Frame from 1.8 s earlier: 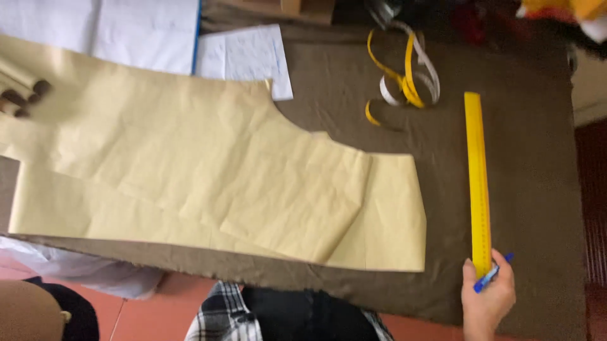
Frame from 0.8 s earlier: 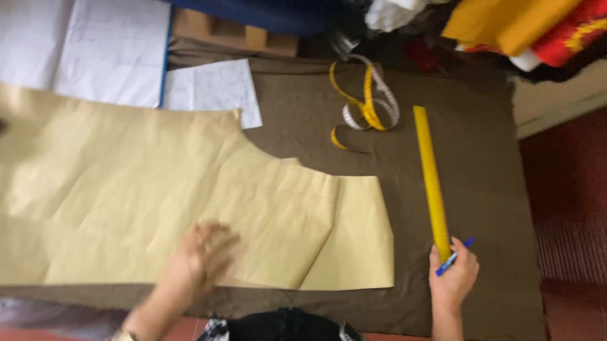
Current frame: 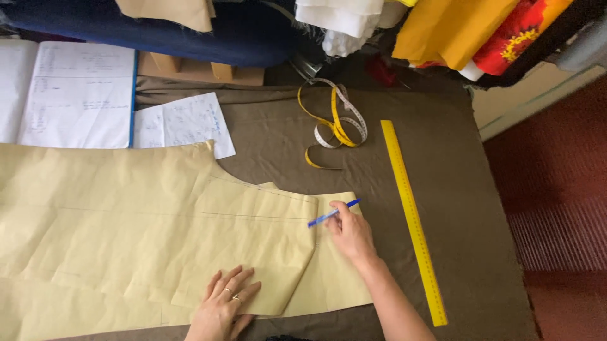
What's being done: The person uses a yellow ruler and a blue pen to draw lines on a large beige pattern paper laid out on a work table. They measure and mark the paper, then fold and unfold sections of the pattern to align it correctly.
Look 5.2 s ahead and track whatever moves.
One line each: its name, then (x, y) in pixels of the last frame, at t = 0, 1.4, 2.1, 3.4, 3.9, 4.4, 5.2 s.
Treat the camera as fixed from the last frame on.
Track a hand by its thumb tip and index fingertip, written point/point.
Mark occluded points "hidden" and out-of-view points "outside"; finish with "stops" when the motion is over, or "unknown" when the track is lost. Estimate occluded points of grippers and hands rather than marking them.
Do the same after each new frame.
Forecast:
blue pen: (333, 213) (303, 151) (316, 131) (299, 149) (293, 199) (307, 242) (307, 244)
left hand: (252, 313)/(259, 284) (246, 317)/(259, 283) (246, 320)/(260, 285) (295, 274)/(296, 260) (37, 239)/(10, 215) outside outside
right hand: (333, 218)/(332, 206) (306, 154)/(302, 155) (312, 138)/(313, 134) (282, 143)/(278, 149) (282, 188)/(285, 181) (292, 237)/(307, 228) (292, 243)/(305, 232)

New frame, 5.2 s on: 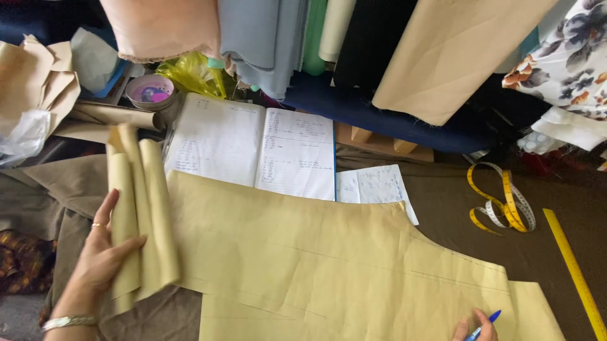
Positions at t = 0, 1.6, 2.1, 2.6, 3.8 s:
blue pen: (483, 326) (477, 328) outside (480, 340) (365, 331)
beige trouser pattern paper: (322, 260) (322, 260) (322, 260) (322, 260) (298, 253)
right hand: (463, 321)/(476, 311) (468, 320)/(476, 309) outside/(529, 338) (466, 327)/(473, 317) (336, 339)/(354, 306)

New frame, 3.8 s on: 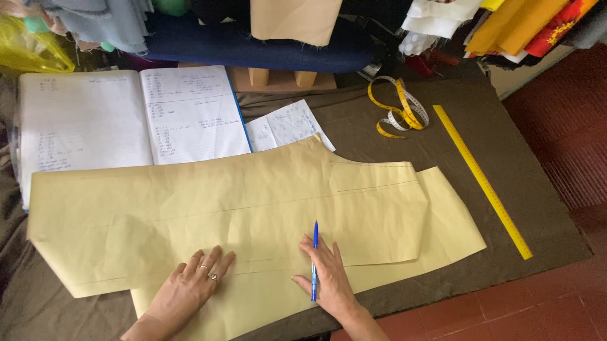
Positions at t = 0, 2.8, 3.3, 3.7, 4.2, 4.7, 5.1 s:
yellow ruler: (483, 181) (483, 181) (483, 181) (483, 181) (483, 181) (476, 168) (490, 171)
blue pen: (315, 261) (442, 209) (431, 207) (422, 205) (483, 201) (510, 207) (500, 202)
beige trouser pattern paper: (232, 218) hidden hidden (176, 228) stops
beige trouser pattern paper: (275, 296) (275, 296) (293, 303) (295, 305) (409, 239) (418, 230) (423, 230)
right hand: (292, 278)/(299, 245) (417, 211)/(437, 202) (411, 208)/(424, 201) (408, 199)/(409, 200) (471, 197)/(474, 197) (485, 212)/(503, 205) (479, 199)/(491, 196)

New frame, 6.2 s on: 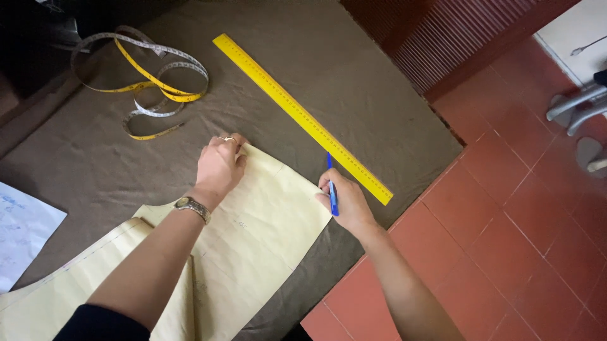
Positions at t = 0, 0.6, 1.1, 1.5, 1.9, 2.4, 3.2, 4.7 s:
yellow ruler: (303, 117) (303, 117) (301, 112) (305, 114) (350, 186) (350, 225) (342, 218) (253, 270)
blue pen: (332, 185) (338, 190) (361, 154) (359, 151) (420, 240) (421, 263) (406, 257) (339, 305)
beige trouser pattern paper: (247, 242) (253, 247) (220, 230) stops
left hand: (244, 159)/(242, 148) (267, 173)/(259, 159) (310, 196)/(273, 159) (309, 199)/(273, 159) (290, 187)/(274, 157) (283, 191)/(265, 155) (285, 191)/(269, 155) outside/(194, 315)
right hand: (318, 198)/(321, 186) (323, 201)/(329, 193) (338, 167)/(351, 154) (345, 161)/(353, 151) (398, 234)/(405, 239) (400, 261)/(410, 270) (380, 266)/(392, 252) (317, 318)/(320, 305)

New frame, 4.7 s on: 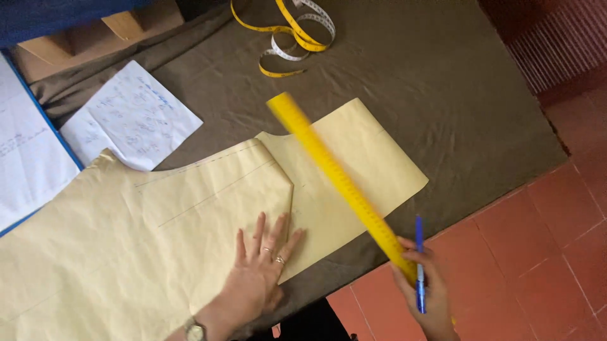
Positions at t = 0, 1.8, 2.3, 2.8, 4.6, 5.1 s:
yellow ruler: (360, 207) (318, 280) (311, 307) (324, 261) (372, 314) (367, 297)
blue pen: (420, 264) (388, 333) outside (350, 297) outside outside
beige trouser pattern paper: (85, 270) (69, 260) (72, 254) (72, 251) (84, 258) (85, 250)
left hand: (278, 294)/(301, 230) (257, 184)/(251, 153) (267, 188)/(264, 157) (277, 199)/(278, 166) (294, 204)/(293, 171) (297, 208)/(298, 175)
right hand: (394, 271)/(401, 259) (374, 334)/(364, 331) outside (329, 298)/(335, 284) outside outside

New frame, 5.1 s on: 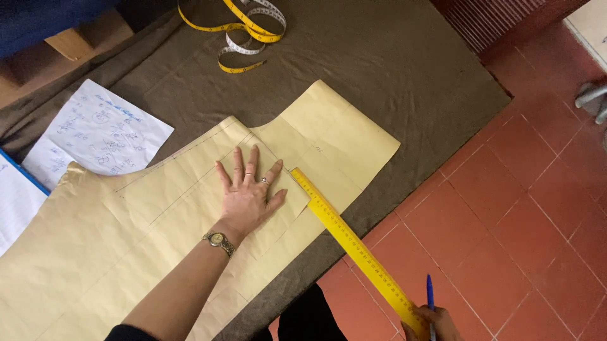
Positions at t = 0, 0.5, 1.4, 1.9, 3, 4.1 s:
yellow ruler: (370, 267) (363, 285) (306, 217) (302, 216) (300, 211) (300, 208)
blue pen: (431, 305) (414, 311) (357, 264) (363, 266) (362, 278) (361, 261)
left hand: (287, 192)/(281, 161) (285, 199)/(282, 162) (269, 192)/(260, 157) (268, 192)/(260, 155) (269, 192)/(262, 154) (269, 189)/(261, 150)
right hand: (414, 306)/(412, 314) (401, 309)/(391, 317) (340, 271)/(343, 249) (342, 286)/(348, 260) (347, 281)/(347, 263) (347, 279)/(346, 258)

